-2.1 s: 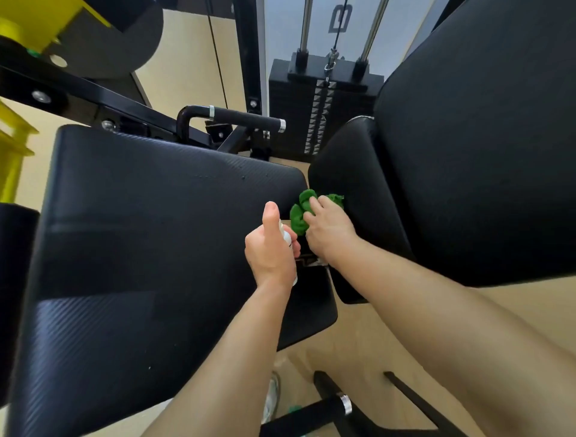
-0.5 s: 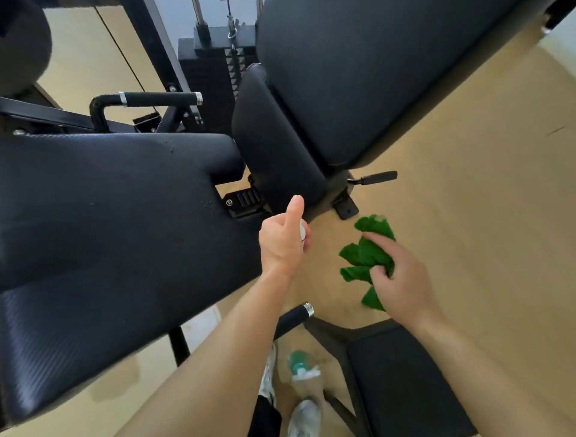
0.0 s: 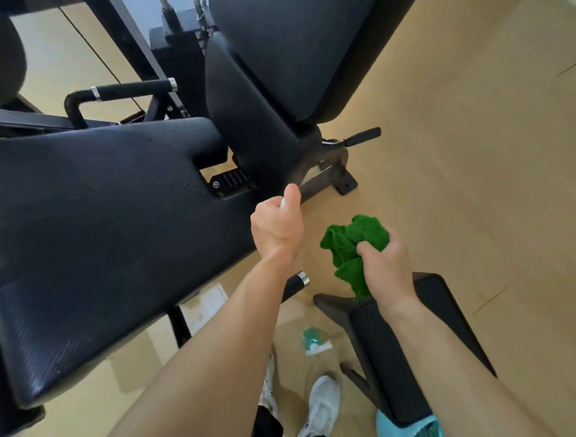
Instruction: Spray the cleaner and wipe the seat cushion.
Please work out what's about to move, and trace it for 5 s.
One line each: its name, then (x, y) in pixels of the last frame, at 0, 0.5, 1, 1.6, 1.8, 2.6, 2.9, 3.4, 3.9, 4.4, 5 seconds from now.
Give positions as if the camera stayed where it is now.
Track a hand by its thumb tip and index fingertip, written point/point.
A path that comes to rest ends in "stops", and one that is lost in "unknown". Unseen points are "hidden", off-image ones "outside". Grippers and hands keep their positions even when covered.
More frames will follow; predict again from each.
green cloth: (354, 250) (335, 242) (276, 202) (300, 160) (308, 143) (295, 177) (277, 203) (298, 152) (258, 104) outside outside
small white spray bottle: (283, 205) (264, 227) (239, 233) (251, 228) (252, 224) (242, 223) (241, 219) (232, 186) (214, 168) (159, 66) (178, 54)
left hand: (291, 190)/(293, 220) (270, 209)/(272, 249) (223, 204)/(246, 243) (237, 196)/(256, 238) (236, 190)/(256, 232) (228, 192)/(247, 230) (226, 186)/(247, 225) (211, 148)/(241, 190) (174, 108)/(216, 147) outside/(167, 45) (192, 15)/(191, 41)
right hand: (361, 246)/(366, 228) (343, 240)/(340, 227) (303, 187)/(285, 180) (282, 162)/(327, 142) (286, 150)/(334, 124) (280, 183)/(317, 174) (278, 203)/(291, 197) (284, 168)/(317, 133) (266, 116)/(295, 38) outside outside

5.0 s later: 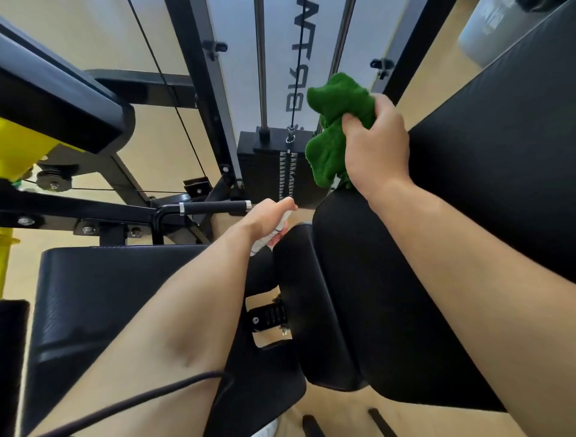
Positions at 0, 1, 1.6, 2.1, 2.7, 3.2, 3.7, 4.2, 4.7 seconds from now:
green cloth: (335, 129) (284, 233) (285, 239) (282, 240) (296, 226) (275, 246) (320, 366) outside outside
small white spray bottle: (270, 234) hidden hidden hidden hidden hidden hidden outside outside
left hand: (293, 204)/(285, 229) (247, 197)/(246, 225) (252, 186)/(254, 217) (252, 182)/(257, 216) (246, 186)/(245, 217) (261, 202)/(260, 233) (284, 280)/(284, 319) outside outside
right hand: (350, 110)/(349, 100) (288, 230)/(295, 216) (262, 257)/(266, 253) (288, 230)/(295, 220) (263, 245)/(272, 242) (260, 273)/(265, 258) (285, 374)/(288, 364) outside outside

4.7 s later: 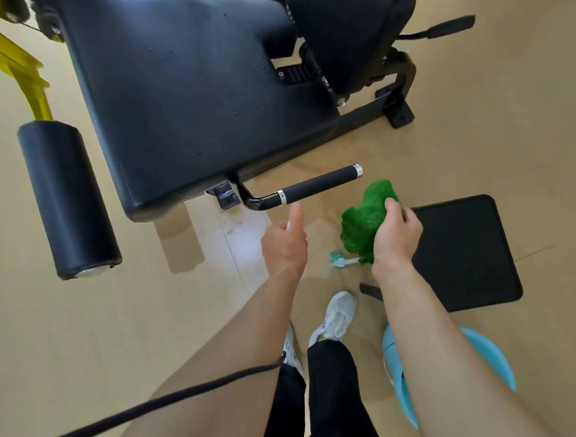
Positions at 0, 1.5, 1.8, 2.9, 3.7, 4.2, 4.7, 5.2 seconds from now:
green cloth: (367, 222) (294, 178) (319, 175) (297, 195) (340, 155) (340, 145) (303, 93) (249, 127)
small white spray bottle: (288, 227) (257, 224) (261, 217) (237, 232) (266, 177) (244, 168) (221, 157) (195, 107)
left hand: (295, 203)/(305, 240) (246, 200)/(259, 227) (250, 194)/(265, 222) (227, 207)/(244, 236) (251, 107)/(270, 149) (270, 101)/(270, 146) (206, 106)/(227, 147) (171, 53)/(205, 97)
right hand: (390, 202)/(380, 211) (273, 203)/(273, 186) (329, 162)/(331, 172) (321, 181)/(300, 181) (373, 117)/(354, 139) (363, 111)/(345, 131) (320, 63)/(311, 90) (245, 157)/(229, 137)

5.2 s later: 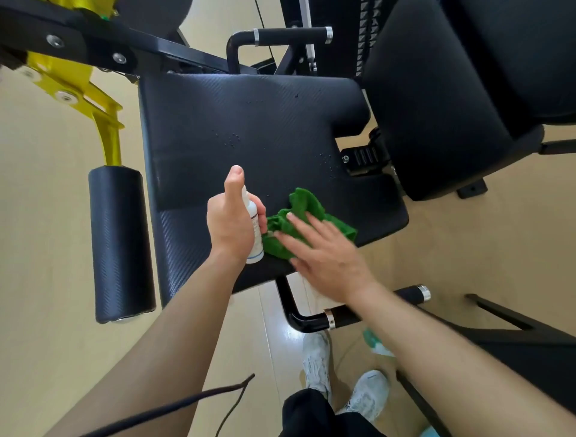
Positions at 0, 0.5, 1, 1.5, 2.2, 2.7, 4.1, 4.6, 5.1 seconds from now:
green cloth: (304, 225) (321, 201) (301, 206) (287, 239) (309, 204) (253, 188) (297, 193) (201, 141) (194, 103)
small white spray bottle: (252, 227) (251, 216) (249, 207) (235, 222) (192, 318) (142, 289) (139, 241) (123, 209) (106, 177)
left hand: (237, 170)/(264, 216) (235, 159)/(261, 203) (229, 152)/(258, 195) (219, 160)/(246, 207) (171, 247)/(197, 289) (128, 218)/(158, 263) (134, 155)/(157, 204) unknown
right hand: (296, 258)/(281, 232) (319, 220)/(308, 194) (310, 231)/(289, 208) (295, 264)/(272, 249) (271, 210)/(265, 179) (231, 210)/(220, 183) (281, 209)/(281, 179) (173, 165)/(160, 149) (167, 119)/(156, 100)

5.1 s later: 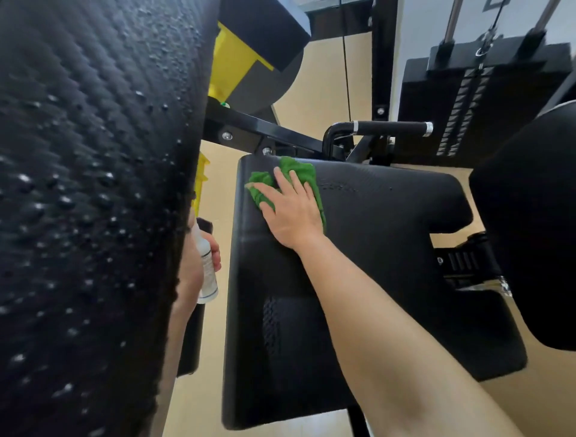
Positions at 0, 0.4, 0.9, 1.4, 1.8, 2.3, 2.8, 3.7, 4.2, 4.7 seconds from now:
green cloth: (290, 187) (368, 293) (428, 324) (436, 329) (438, 331) (427, 259) (433, 182) (451, 186) (383, 204) (330, 173)
small white spray bottle: (204, 264) (271, 279) (390, 263) (405, 240) (368, 239) (379, 188) (372, 192) (338, 214) (325, 235) (267, 241)
left hand: (191, 215)/(222, 251) (265, 215)/(285, 265) (394, 200)/(405, 244) (436, 181)/(431, 210) (389, 175)/(387, 211) (367, 122)/(386, 161) (347, 137)/(374, 169) (310, 166)/(342, 198) (306, 180)/(334, 219) (251, 184)/(277, 222)
right hand: (263, 201)/(255, 181) (359, 325)/(345, 298) (411, 352)/(402, 314) (419, 358)/(414, 323) (420, 362)/(414, 322) (438, 228)/(427, 223) (424, 193)/(421, 174) (433, 200)/(455, 180) (393, 217)/(385, 184) (324, 191)/(319, 178)

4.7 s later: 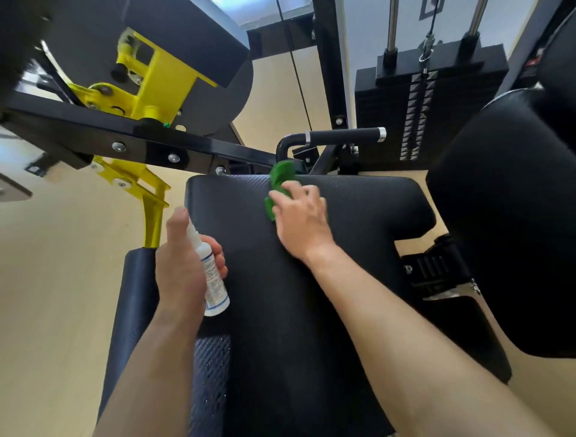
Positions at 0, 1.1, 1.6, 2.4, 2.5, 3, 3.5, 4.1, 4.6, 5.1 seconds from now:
green cloth: (283, 187) (212, 256) (204, 266) (205, 175) (187, 194) (227, 250) (243, 332) (454, 364) (348, 273) (312, 238)
small white spray bottle: (208, 273) (154, 271) (171, 257) (133, 252) (131, 246) (153, 291) (158, 413) (285, 418) (229, 380) (210, 320)
left hand: (181, 209)/(218, 249) (145, 201)/(170, 248) (173, 190)/(186, 235) (134, 184)/(154, 228) (129, 180)/(149, 224) (153, 216)/(171, 264) (165, 308)/(183, 361) (319, 304)/(313, 370) (263, 272)/(261, 331) (210, 242)/(227, 302)
right hand: (277, 208)/(272, 194) (230, 283)/(209, 260) (220, 288)/(200, 265) (205, 196)/(198, 170) (197, 218)/(183, 198) (245, 290)/(220, 261) (272, 382)/(241, 352) (457, 397)/(445, 354) (353, 294)/(359, 253) (324, 259)/(320, 231)

